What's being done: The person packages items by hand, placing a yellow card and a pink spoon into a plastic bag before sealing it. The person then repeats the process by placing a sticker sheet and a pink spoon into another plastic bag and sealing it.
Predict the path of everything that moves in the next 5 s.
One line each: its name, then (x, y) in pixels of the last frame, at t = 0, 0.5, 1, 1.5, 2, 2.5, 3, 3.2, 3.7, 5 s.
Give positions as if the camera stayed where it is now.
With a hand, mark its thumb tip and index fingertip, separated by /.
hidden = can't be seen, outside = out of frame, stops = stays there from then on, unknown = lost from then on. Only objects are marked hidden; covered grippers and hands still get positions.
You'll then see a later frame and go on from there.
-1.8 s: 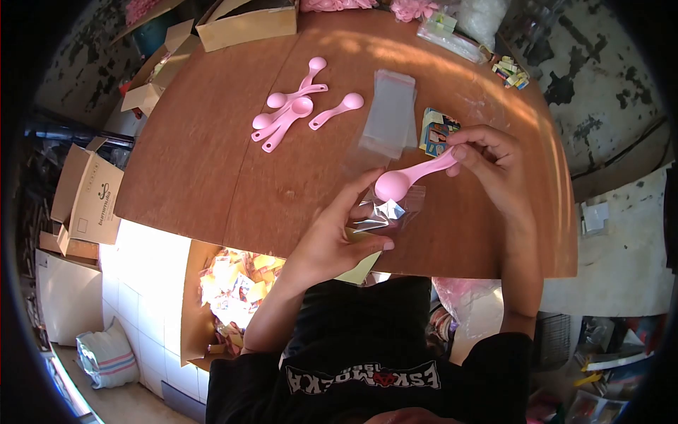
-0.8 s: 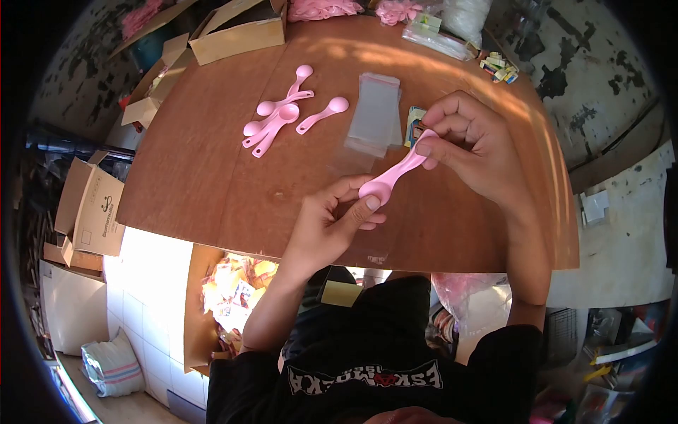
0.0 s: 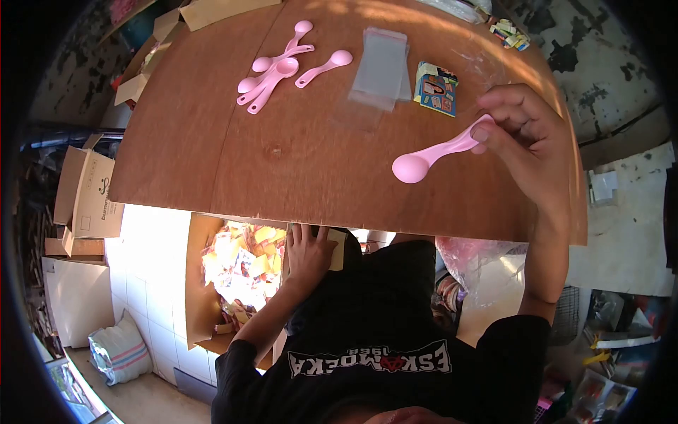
pink plastic spoon: (441, 152) (396, 117) outside (453, 117) (400, 157) (430, 83) (418, 86) (410, 92) (427, 95) (436, 93)
clear plastic bag with yellow card: (328, 249) (316, 288) (308, 138) (363, 105) (354, 118) (360, 155) (367, 153) (377, 147) (403, 138) (418, 111)
left hand: (328, 243)/(323, 215) (304, 304)/(303, 237) (279, 100)/(299, 82) (361, 81)/(344, 37) (356, 79)/(329, 37) (388, 118)/(370, 59) (390, 117)/(378, 54) (397, 110)/(382, 48) (410, 72)/(392, 13) unknown
right hand: (480, 126)/(478, 103) (419, 91)/(415, 72) outside (455, 57)/(437, 62) (391, 122)/(390, 118) (472, 54)/(467, 51) (451, 56)/(452, 51) (432, 64)/(440, 55) (449, 61)/(466, 48) (454, 70)/(456, 64)

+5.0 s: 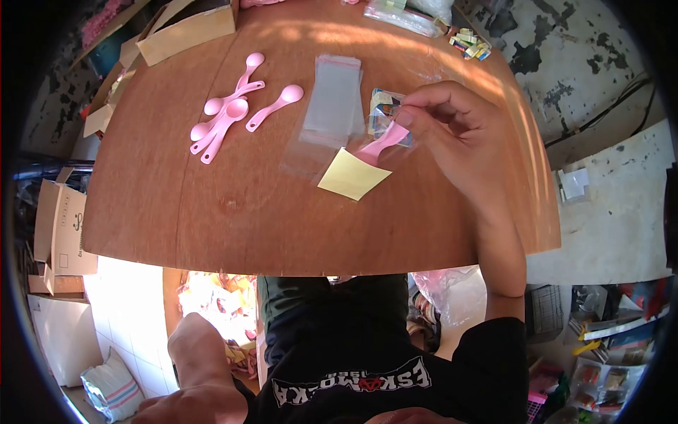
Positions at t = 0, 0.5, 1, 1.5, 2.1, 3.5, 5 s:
pink plastic spoon: (381, 143) (351, 107) (324, 161) (330, 157) (295, 146) (327, 131) (340, 143)
clear plastic bag with yellow card: (361, 166) (352, 122) (320, 181) (342, 182) (314, 157) (341, 163) (357, 184)
right hand: (401, 114)/(403, 106) (393, 83)/(381, 67) (369, 118)/(370, 98) (376, 140)/(378, 118) (565, 88)/(559, 88) (375, 126)/(365, 110) (400, 147)/(387, 137)

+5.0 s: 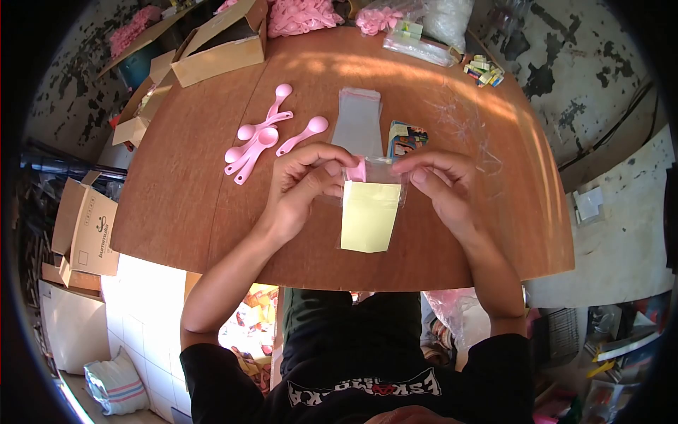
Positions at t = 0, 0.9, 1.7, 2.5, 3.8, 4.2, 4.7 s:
pink plastic spoon: (302, 135) (302, 135) (302, 135) (302, 135) (302, 135) (302, 135) (292, 143)
clear plastic bag: hidden (348, 157) (344, 237) (351, 207) (375, 156) (275, 239) (218, 237)
blue sticker sheet with yellow back: (408, 140) (408, 140) (408, 148) (418, 158) (364, 139) (284, 212) (202, 233)
left hand: (340, 169)/(353, 165) (286, 336)/(281, 314) (340, 238)/(342, 226) (345, 196)/(341, 175) (349, 269)/(322, 202) (250, 213)/(285, 187) (183, 222)/(187, 201)
right hand: (408, 176)/(396, 168) (342, 164)/(347, 152) (402, 189)/(399, 176) (469, 153)/(466, 140) (393, 175)/(382, 158) (310, 270)/(296, 252) (283, 153)/(270, 143)

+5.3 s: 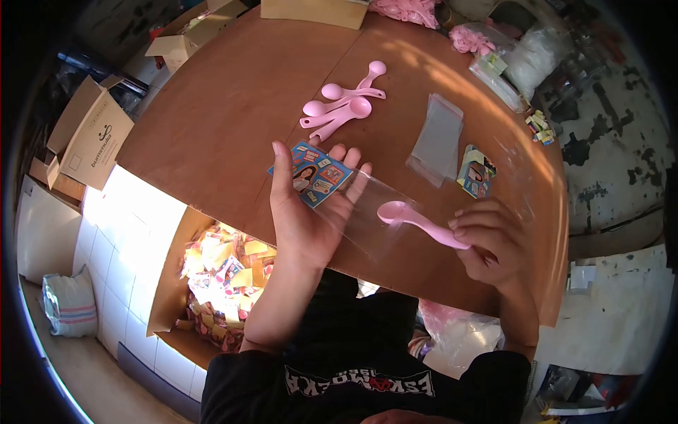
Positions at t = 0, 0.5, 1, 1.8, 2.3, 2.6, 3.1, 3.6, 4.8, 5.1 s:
pink plastic spoon: (422, 223) (457, 265) (454, 277) (454, 264) (478, 255) (466, 272) (475, 277) (458, 245) hidden hidden
clear plastic bag: (344, 197) (434, 232) (452, 228) (427, 209) (434, 206) (432, 210) (438, 209) (462, 248) (523, 275) (521, 272)
blue sticker sheet with yellow back: (310, 173) (411, 202) (431, 202) (403, 183) (413, 184) (414, 186) (420, 189) (446, 216) (509, 292) (505, 290)
left hand: (271, 146)/(321, 141) (392, 168)/(419, 169) (422, 167)/(444, 176) (433, 208)/(410, 147) (441, 207)/(421, 153) (434, 178)/(424, 159) (404, 142)/(428, 172) (449, 176)/(471, 193) (525, 247)/(526, 237) (512, 254)/(524, 243)
right hand: (453, 233)/(455, 228) (499, 297)/(507, 299) (498, 296)/(507, 294) (503, 291)/(508, 290) (513, 299)/(525, 303) (510, 300)/(519, 302) (512, 319)/(518, 324) (498, 291)/(506, 293) (546, 252)/(553, 242) (540, 250)/(548, 249)

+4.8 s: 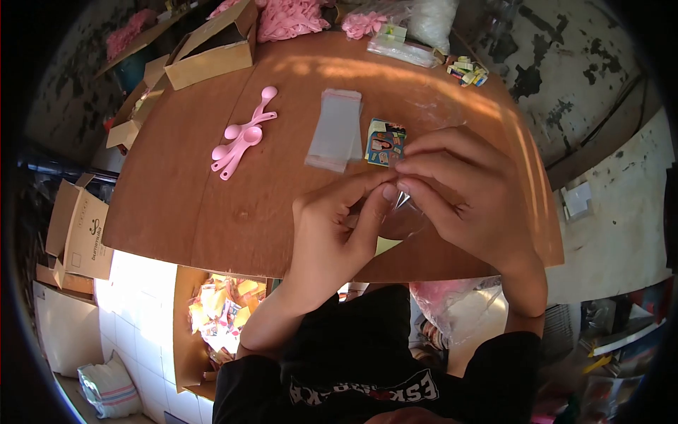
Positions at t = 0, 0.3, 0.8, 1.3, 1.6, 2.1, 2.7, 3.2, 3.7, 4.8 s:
pink plastic spoon: hidden hidden (325, 209) (346, 194) (344, 194) (351, 197) (348, 200) (344, 209) hidden hidden
clear plastic bag: (397, 219) (395, 217) (349, 207) (357, 199) (356, 199) (363, 215) (359, 228) (353, 235) hidden hidden
blue sticker sheet with yellow back: (386, 245) (368, 243) (334, 238) (354, 218) (355, 215) (362, 233) (358, 241) (352, 248) hidden hidden
left hand: (386, 188)/(392, 177) (377, 202)/(387, 184) (313, 184)/(315, 156) (340, 172)/(340, 147) (344, 189)/(346, 164) (343, 192)/(350, 175) (327, 194)/(339, 189) (345, 226)/(339, 204) (245, 325)/(241, 303) (316, 182)/(317, 162)
right hand: (416, 181)/(412, 166) (409, 184)/(413, 177) (497, 103)/(484, 101) (380, 185)/(374, 167) (377, 185)/(373, 177) (388, 192)/(383, 176) (398, 204)/(388, 200) (380, 227)/(379, 208) (342, 144)/(341, 140) (351, 124)/(351, 123)

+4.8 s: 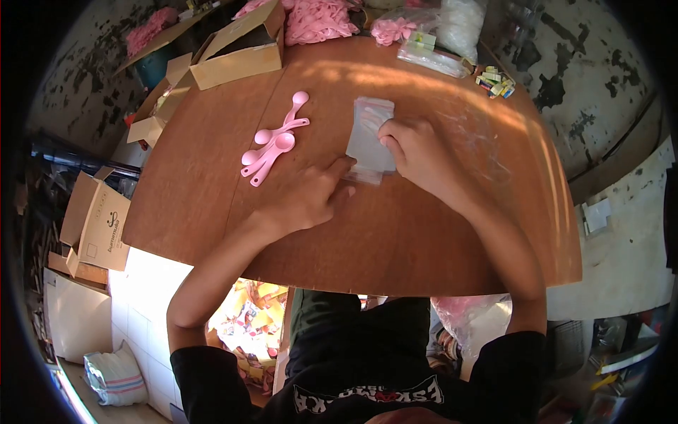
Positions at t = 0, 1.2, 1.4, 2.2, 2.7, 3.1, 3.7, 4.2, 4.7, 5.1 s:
clear plastic bag: (370, 138) (303, 195) (306, 198) (324, 197) (347, 207) (351, 212) (384, 233) (366, 247) (332, 241) (317, 237)
blue sticker sheet with yellow back: hidden (419, 167) (412, 204) (380, 238) (374, 230) (367, 223) (381, 226) (359, 245) (320, 229) (305, 223)
left hand: (352, 195)/(353, 174) (326, 194)/(315, 171) (327, 196)/(317, 173) (352, 205)/(337, 175) (368, 218)/(362, 186) (374, 225)/(374, 197) (401, 256)/(411, 236) (356, 238)/(373, 213) (337, 237)/(353, 210) (324, 227)/(337, 205)
right hand: (389, 139)/(389, 137) (450, 189)/(446, 173) (442, 230)/(436, 213) (397, 270)/(399, 254) (404, 252)/(415, 221) (402, 259)/(406, 240) (403, 254)/(420, 219) (389, 266)/(392, 245) (359, 259)/(377, 238) (361, 277)/(353, 238)

